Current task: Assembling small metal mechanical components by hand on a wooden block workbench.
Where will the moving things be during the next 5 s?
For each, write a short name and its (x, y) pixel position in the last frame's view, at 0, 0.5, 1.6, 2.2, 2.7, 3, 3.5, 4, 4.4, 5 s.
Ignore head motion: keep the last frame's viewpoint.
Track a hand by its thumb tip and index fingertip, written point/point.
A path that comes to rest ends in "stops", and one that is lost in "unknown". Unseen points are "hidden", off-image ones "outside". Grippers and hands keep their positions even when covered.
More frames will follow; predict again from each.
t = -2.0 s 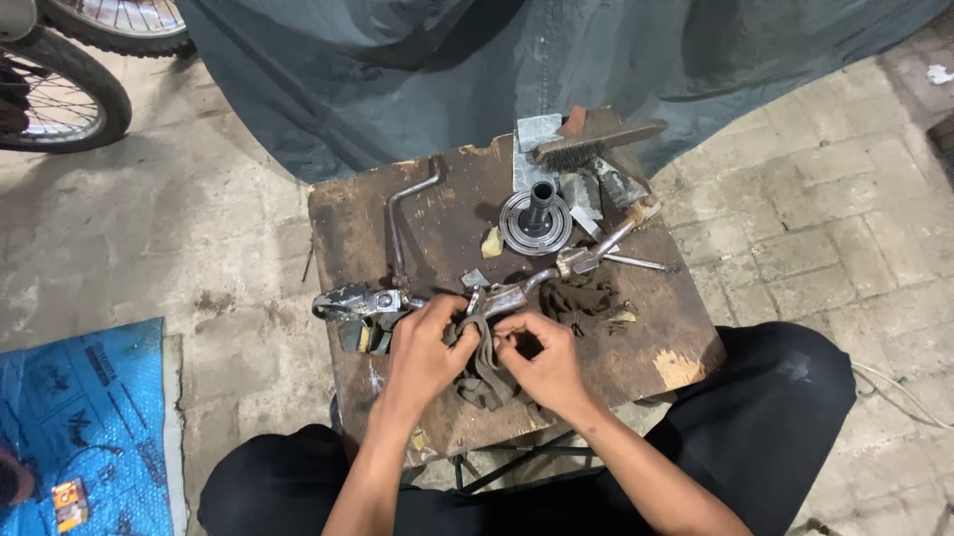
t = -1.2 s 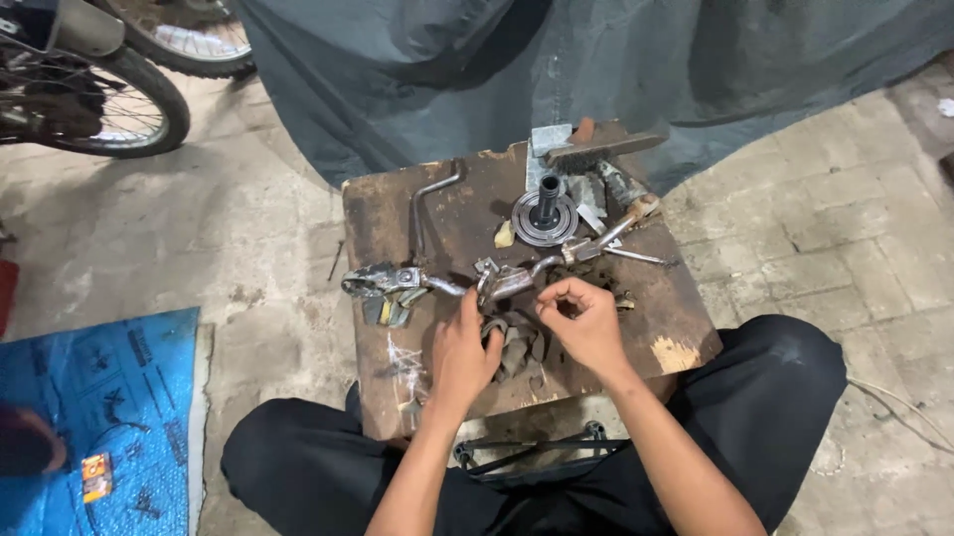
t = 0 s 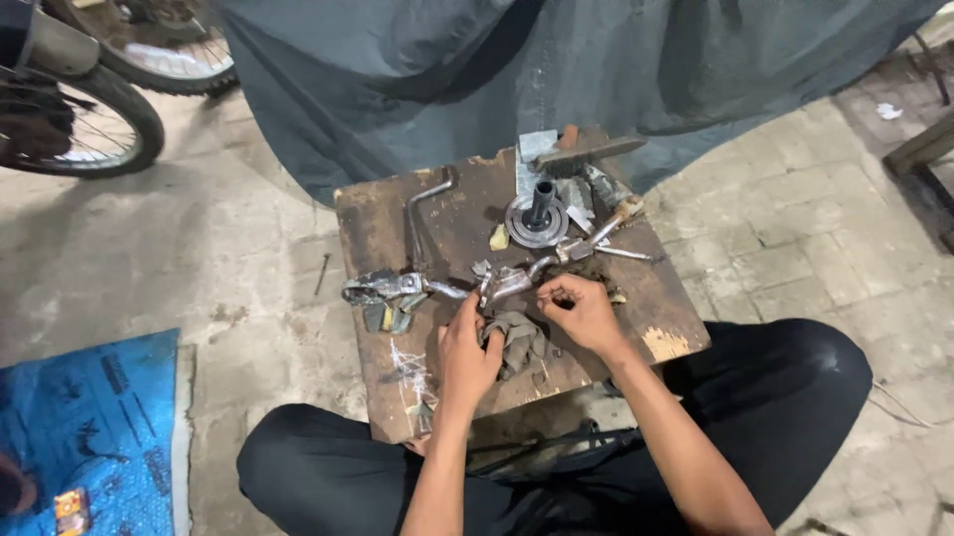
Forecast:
gray-brown rag: (517, 341) (516, 340) (514, 342) (512, 344) (507, 346) (496, 340) (501, 337) (504, 340) (501, 343) (495, 348)
left hand: (492, 332)/(475, 294) (492, 333)/(476, 296) (487, 337)/(476, 301) (490, 338)/(477, 299) (491, 329)/(482, 299) (478, 299)/(479, 293) (481, 306)/(486, 287) (477, 315)/(480, 300) stops
right hand: (543, 305)/(538, 292) (538, 304)/(535, 293) (545, 295)/(540, 278) (610, 266)/(613, 258) (523, 302)/(524, 293) (504, 310)/(495, 307) (513, 310)/(510, 306) (519, 273)/(513, 271) (509, 298)/(506, 297) (489, 298)/(487, 295)

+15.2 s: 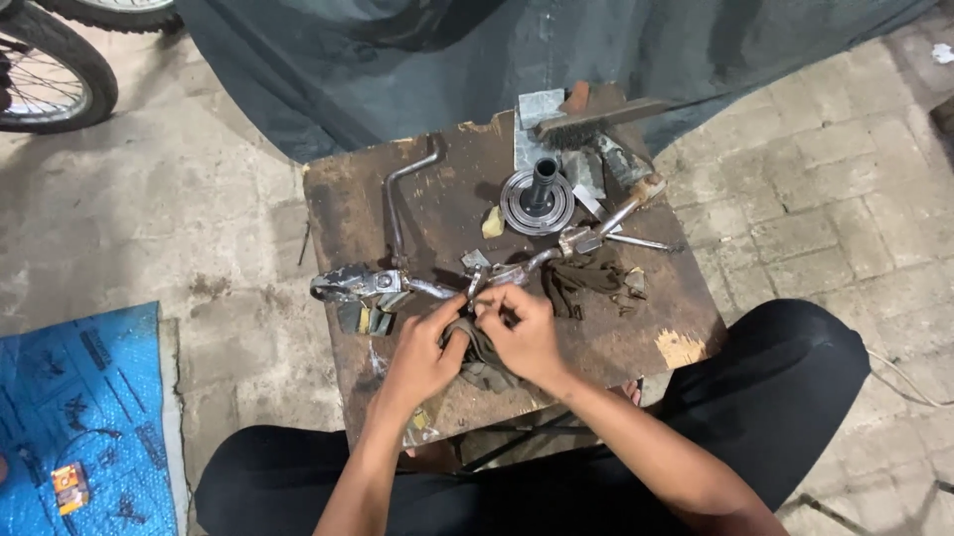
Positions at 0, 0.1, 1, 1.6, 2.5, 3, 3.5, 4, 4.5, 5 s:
right hand: (477, 308)/(473, 308) (480, 295)/(475, 294) (484, 292)/(481, 301) (482, 284)/(483, 297) (480, 289)/(479, 296) (479, 290)/(479, 296) (480, 290)/(481, 297) (483, 281)/(480, 288) (477, 284)/(476, 293) (481, 291)/(479, 295)

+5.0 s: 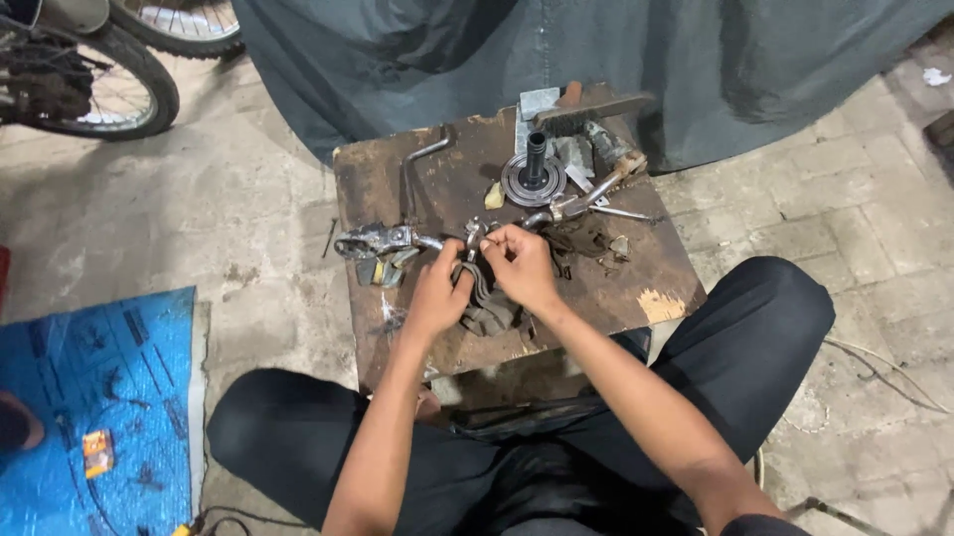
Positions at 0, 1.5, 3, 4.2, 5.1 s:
long chrome pedal lever: (499, 231) (511, 241) stops
gray-brown rag: (487, 302) (502, 285) (504, 284) (502, 292) (508, 284)
left hand: (467, 272)/(472, 252) (478, 248)/(473, 236) (476, 249)/(470, 235) (470, 267)/(474, 254) (478, 259)/(474, 257)
right hand: (485, 245)/(484, 248) (535, 237)/(533, 240) stops

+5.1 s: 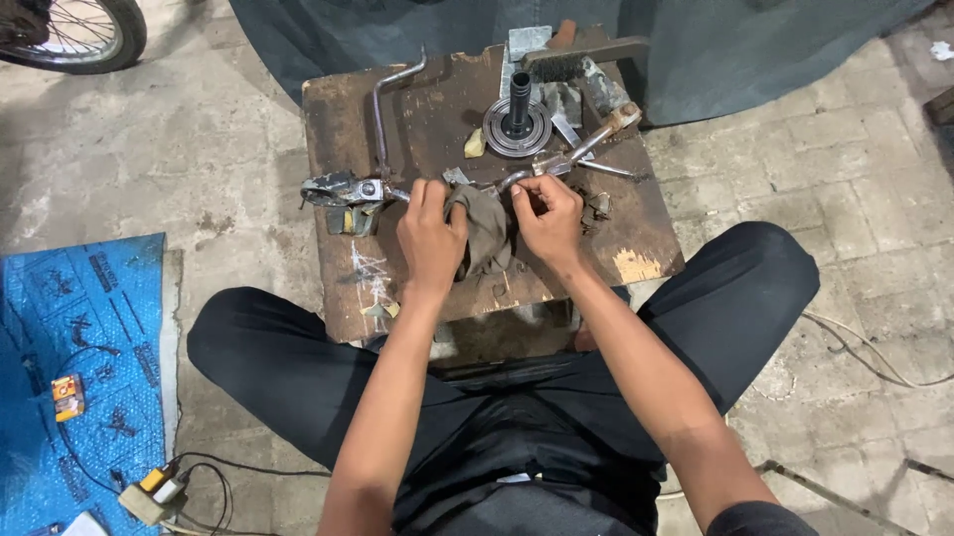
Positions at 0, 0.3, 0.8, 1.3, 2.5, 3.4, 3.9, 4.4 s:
long chrome pedal lever: (486, 192) (482, 194) (486, 190) (482, 195) (473, 167) stops
gray-brown rag: (483, 232) (478, 244) (481, 232) (480, 242) (463, 230) stops
left hand: (452, 206)/(447, 202) (445, 223)/(447, 197) (448, 205)/(444, 194) (450, 215)/(447, 191) (438, 207)/(446, 175) stops
right hand: (517, 186)/(516, 188) (517, 185)/(516, 187) (516, 186)/(514, 188) (517, 186)/(516, 189) (464, 172)/(463, 162) (454, 184)/(453, 182) stops

